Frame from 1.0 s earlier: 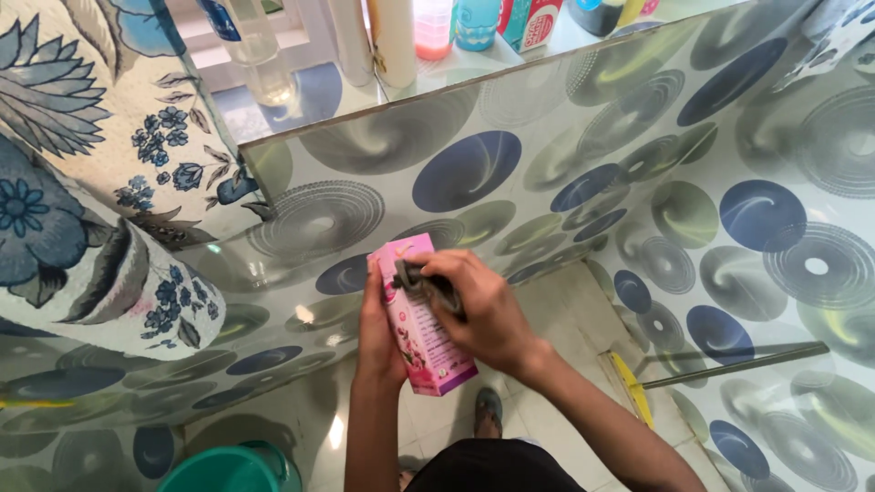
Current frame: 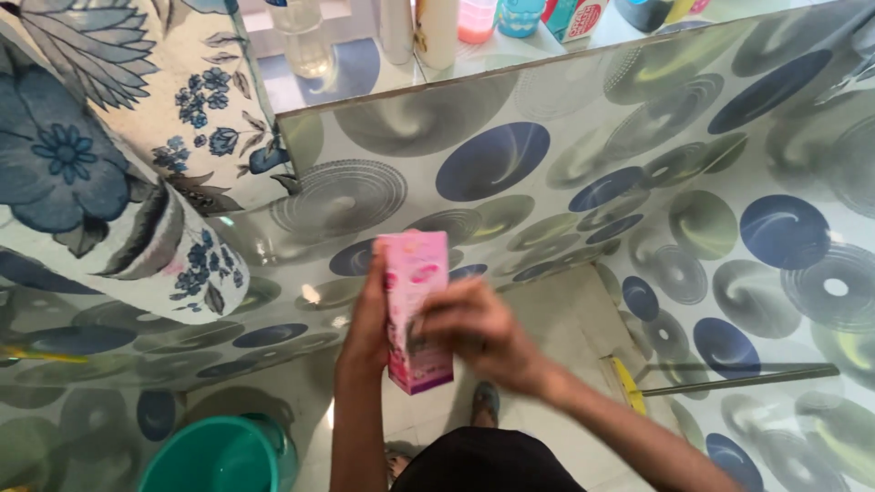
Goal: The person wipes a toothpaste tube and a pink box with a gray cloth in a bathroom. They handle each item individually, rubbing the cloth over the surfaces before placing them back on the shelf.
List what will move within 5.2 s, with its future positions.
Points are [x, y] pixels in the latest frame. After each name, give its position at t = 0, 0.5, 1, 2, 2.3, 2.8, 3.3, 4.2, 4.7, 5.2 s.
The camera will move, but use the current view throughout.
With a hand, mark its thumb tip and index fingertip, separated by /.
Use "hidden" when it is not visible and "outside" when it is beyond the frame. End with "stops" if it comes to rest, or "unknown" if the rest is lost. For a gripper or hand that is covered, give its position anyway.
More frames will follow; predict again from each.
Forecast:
pink box: [417, 312] [423, 322] [446, 318] [426, 297] [421, 313] [435, 304] [443, 299] [418, 263] [422, 271] [432, 286]
dark gray cloth: [435, 338] [420, 340] [459, 307] [484, 324] [477, 306] [442, 297] [453, 264] [469, 327] hidden hidden
left hand: [374, 252]/[415, 242] [388, 256]/[434, 258] [398, 261]/[443, 245] [431, 318]/[406, 265] [400, 293]/[370, 235] [411, 261]/[426, 236] [420, 251]/[448, 232] [388, 224]/[414, 215] [395, 228]/[392, 213] [377, 229]/[436, 234]
right hand: [438, 340]/[422, 332] [441, 348]/[421, 336] [461, 329]/[448, 312] [466, 325]/[465, 300] [464, 311]/[451, 290] [449, 306]/[444, 289] [472, 273]/[454, 260] [447, 334]/[434, 313] [457, 295]/[446, 289] [446, 353]/[430, 345]

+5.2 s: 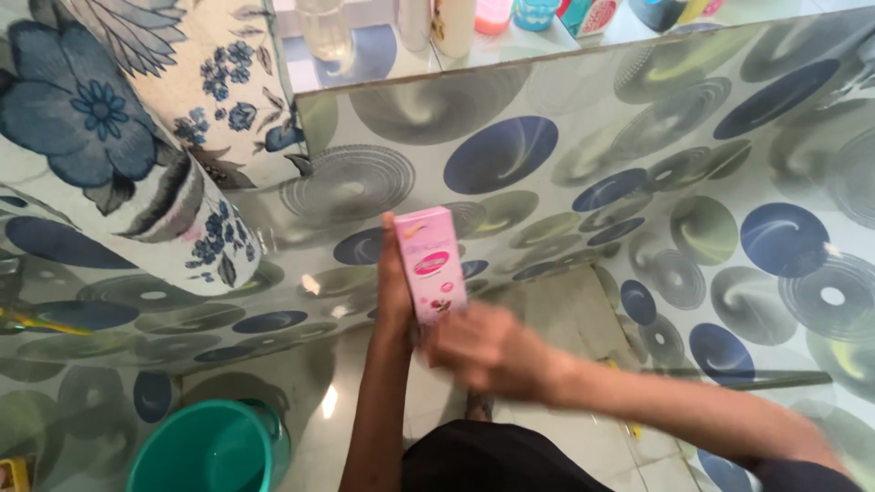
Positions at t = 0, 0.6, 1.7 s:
left hand: [382, 218]/[440, 226] [369, 237]/[411, 228] [383, 217]/[437, 214]
right hand: [445, 340]/[430, 332] [440, 291]/[426, 255] [467, 272]/[435, 265]

